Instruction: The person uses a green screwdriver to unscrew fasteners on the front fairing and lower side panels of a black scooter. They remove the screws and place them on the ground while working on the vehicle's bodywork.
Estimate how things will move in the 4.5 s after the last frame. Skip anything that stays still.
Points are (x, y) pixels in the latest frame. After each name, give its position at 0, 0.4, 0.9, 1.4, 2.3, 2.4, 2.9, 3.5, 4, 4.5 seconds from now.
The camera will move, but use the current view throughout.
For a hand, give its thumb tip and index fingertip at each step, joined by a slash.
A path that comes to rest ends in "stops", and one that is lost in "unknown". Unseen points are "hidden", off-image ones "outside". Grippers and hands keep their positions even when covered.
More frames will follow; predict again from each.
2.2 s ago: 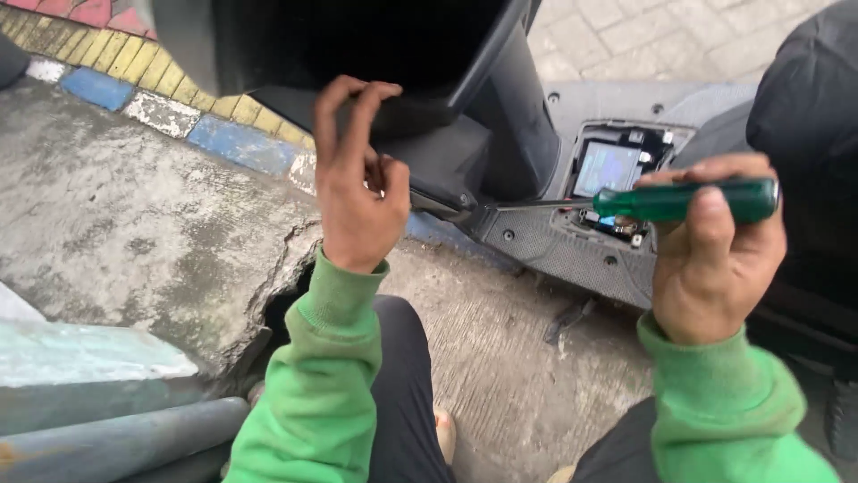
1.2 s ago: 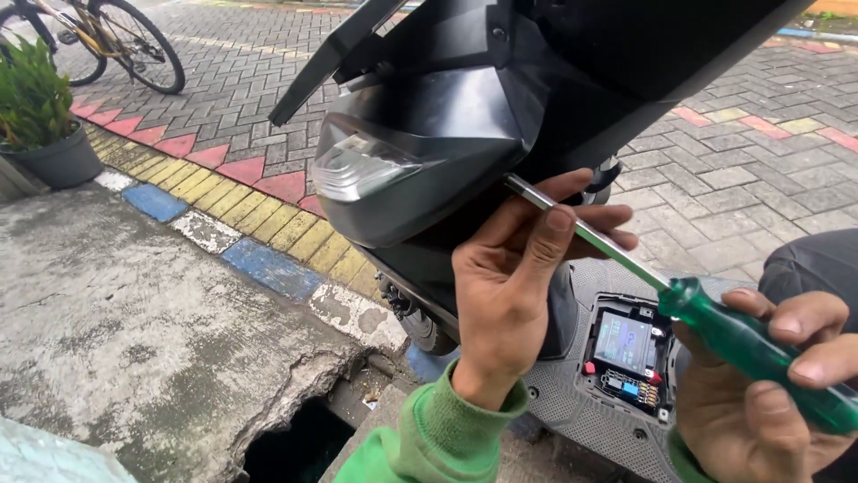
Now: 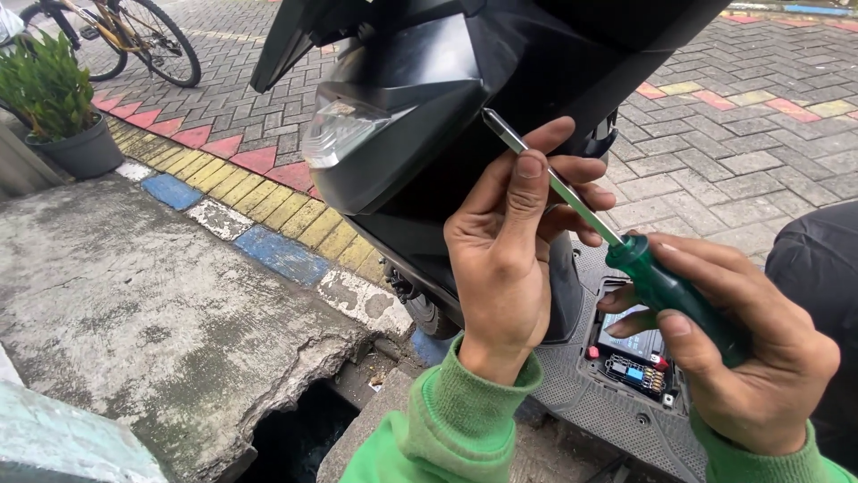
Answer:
green-handled screwdriver: (626, 251) (627, 251) (624, 250) (626, 254) (612, 264) (610, 264) (618, 261) (618, 270) (624, 258) (646, 258)
left hand: (531, 162)/(568, 135) (535, 162)/(570, 140) (534, 162)/(576, 149) (530, 164)/(577, 135) (517, 159)/(565, 128) (518, 155)/(569, 124) (525, 154)/(579, 114) (538, 165)/(602, 137) (560, 187)/(596, 142) (566, 188)/(588, 158)
right hand: (661, 310)/(664, 253) (679, 308)/(663, 245) (675, 307)/(659, 242) (665, 314)/(664, 242) (643, 303)/(630, 270) (629, 300)/(629, 271) (623, 302)/(653, 260) (676, 307)/(604, 290) (697, 346)/(671, 260) (671, 329)/(718, 246)

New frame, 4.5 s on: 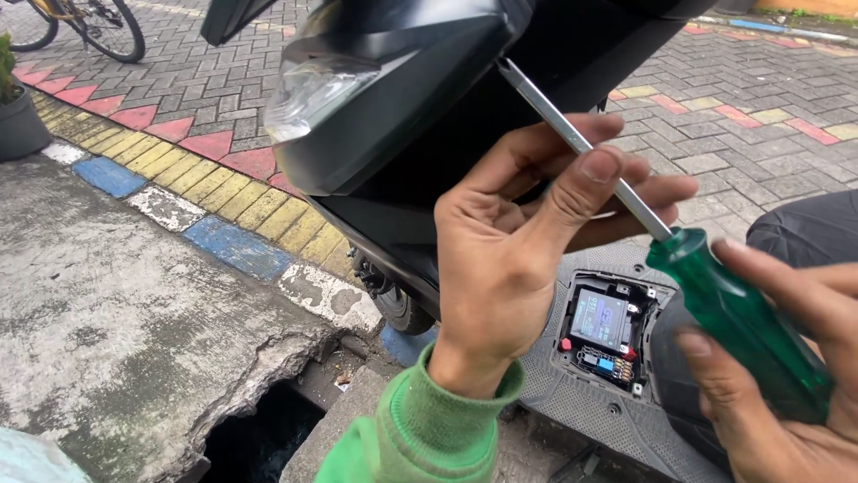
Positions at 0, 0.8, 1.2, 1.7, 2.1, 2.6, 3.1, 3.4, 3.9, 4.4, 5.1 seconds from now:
green-handled screwdriver: (674, 250) (652, 253) (644, 256) (659, 254) (651, 261) (642, 265) (656, 247) (662, 246) (666, 250) (681, 253) (644, 267)
small dark screw: hidden hidden (483, 53) (501, 54) (508, 55) (513, 54) (503, 55) (498, 56) (493, 56) (493, 59) (508, 63)
left hand: (604, 163)/(618, 132) (609, 166)/(607, 129) (601, 157)/(609, 116) (588, 163)/(598, 114) (598, 169)/(608, 119) (591, 171)/(614, 109) (603, 160)/(629, 114) (594, 146)/(637, 105) (588, 141)/(645, 139) (701, 195)/(758, 180) (635, 231)/(649, 221)
right hand: (689, 329)/(739, 238) (659, 341)/(693, 242) (715, 331)/(678, 283) (690, 339)/(716, 245) (673, 347)/(703, 264) (713, 355)/(665, 273) (655, 329)/(707, 231) (702, 329)/(693, 257) (743, 340)/(761, 231) (713, 320)/(760, 255) (625, 336)/(668, 203)

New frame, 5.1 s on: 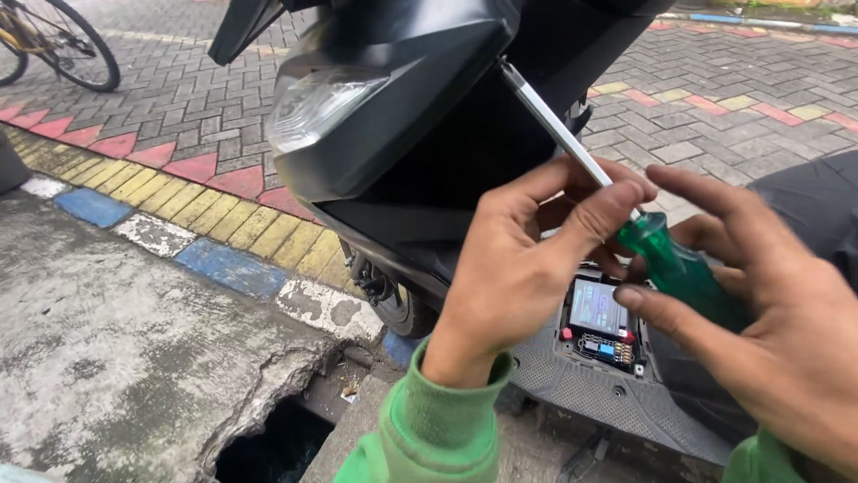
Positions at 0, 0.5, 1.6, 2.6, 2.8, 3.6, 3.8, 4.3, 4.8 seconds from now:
green-handled screwdriver: (639, 229) (681, 207) (620, 221) (628, 214) (623, 213) (621, 215) (626, 211) stops
left hand: (630, 193)/(641, 186) (672, 169)/(690, 151) (595, 148)/(605, 99) (595, 133)/(498, 72) (592, 133)/(494, 81) (583, 133)/(509, 74) (584, 134)/(508, 73) (593, 136)/(503, 72) (581, 134)/(501, 78)
right hand: (627, 297)/(654, 174) (730, 289)/(700, 221) (634, 299)/(631, 240) (621, 277)/(652, 222) (609, 270)/(670, 220) (621, 252)/(653, 224) (622, 251)/(661, 219) (629, 247)/(642, 200) (628, 249)/(636, 199)

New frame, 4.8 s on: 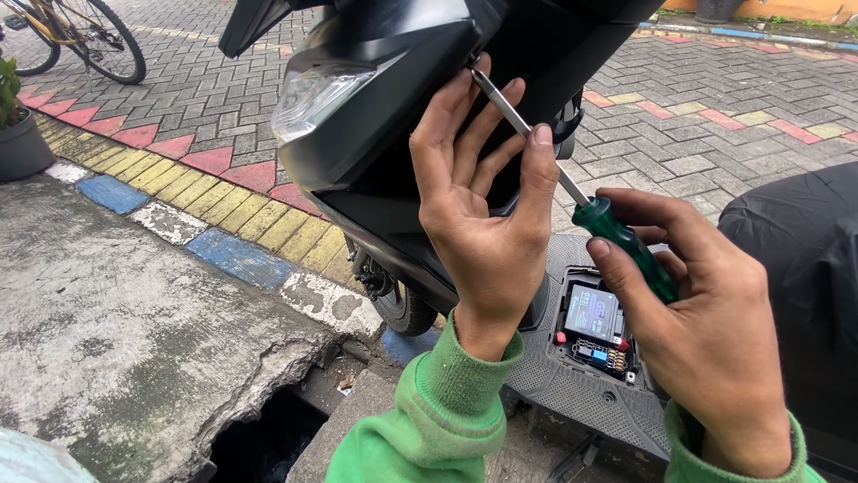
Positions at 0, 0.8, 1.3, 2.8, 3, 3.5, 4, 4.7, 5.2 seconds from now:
green-handled screwdriver: (590, 212) (586, 211) (579, 219) (594, 207) (599, 204) (606, 201) (610, 200) (605, 208) (602, 205)
left hand: (540, 135)/(467, 81) (533, 137)/(462, 88) (524, 131)/(467, 103) (545, 138)/(470, 81) (541, 138)/(471, 82) (536, 142)/(466, 81) (523, 142)/(458, 83) (515, 139)/(461, 79) (521, 138)/(466, 76)
right hand: (592, 248)/(602, 201) (589, 245)/(598, 199) (557, 268)/(593, 202) (590, 236)/(615, 193) (594, 231)/(625, 188) (593, 229)/(642, 194) (598, 223)/(643, 190) (605, 237)/(622, 183) (602, 250)/(624, 180)

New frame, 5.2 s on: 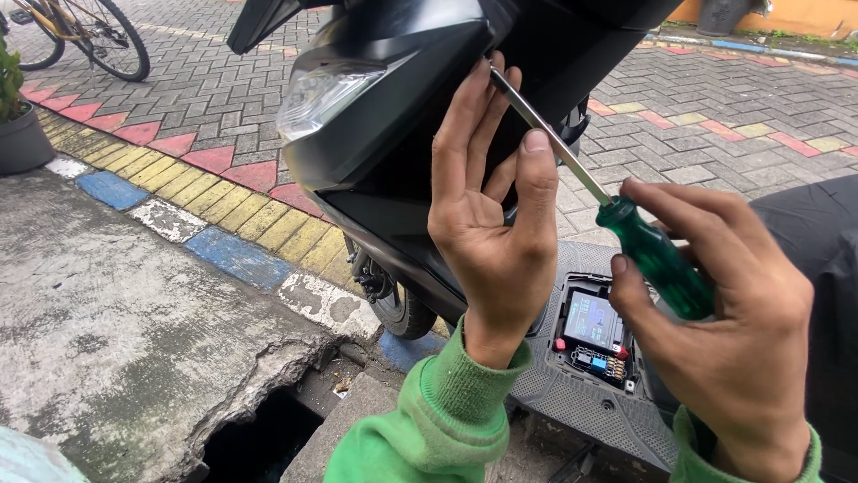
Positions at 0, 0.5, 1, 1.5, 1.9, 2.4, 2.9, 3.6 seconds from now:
green-handled screwdriver: (614, 211) (623, 211) (619, 213) (626, 220) (626, 224) (627, 225) (636, 228) (651, 227)
left hand: (536, 141)/(481, 77) (533, 146)/(482, 82) (525, 140)/(478, 84) (538, 141)/(490, 73) (535, 145)/(483, 80) (529, 147)/(481, 81) (502, 131)/(475, 80) (509, 103)/(484, 72)
right hand: (613, 257)/(637, 186) (619, 242)/(649, 192) (631, 252)/(647, 197) (631, 263)/(681, 237) (617, 267)/(671, 213) (618, 256)/(663, 217) (631, 267)/(679, 221) (648, 257)/(693, 221)

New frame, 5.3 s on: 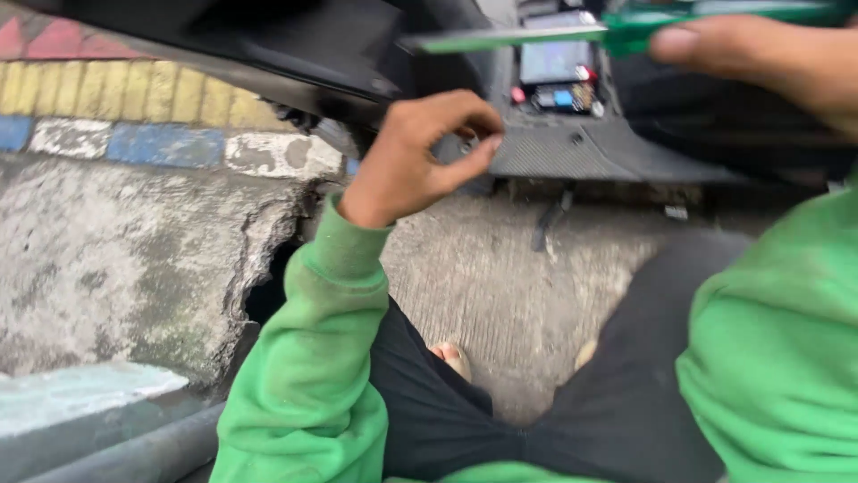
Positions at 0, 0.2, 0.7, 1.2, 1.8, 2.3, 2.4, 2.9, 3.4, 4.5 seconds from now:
green-handled screwdriver: (619, 32) (638, 203) (731, 330) (722, 323) (538, 190) (544, 323) (527, 322) (567, 382) (552, 373) (289, 40)
left hand: (499, 134)/(501, 131) (613, 207)/(604, 203) (724, 359)/(712, 343) (686, 345)/(697, 336) (598, 353)/(571, 301) (523, 330)/(526, 330) (521, 332)/(523, 330) (561, 388)/(564, 387) (551, 370)/(555, 376) outside
right hand: (658, 51)/(721, 69) (667, 234)/(661, 186) (690, 354)/(682, 336) (674, 373)/(682, 343) (564, 231)/(557, 215) (592, 319)/(575, 312) (601, 290)/(582, 284) (482, 220)/(474, 214) (523, 229)/(517, 212) (352, 93)/(319, 36)

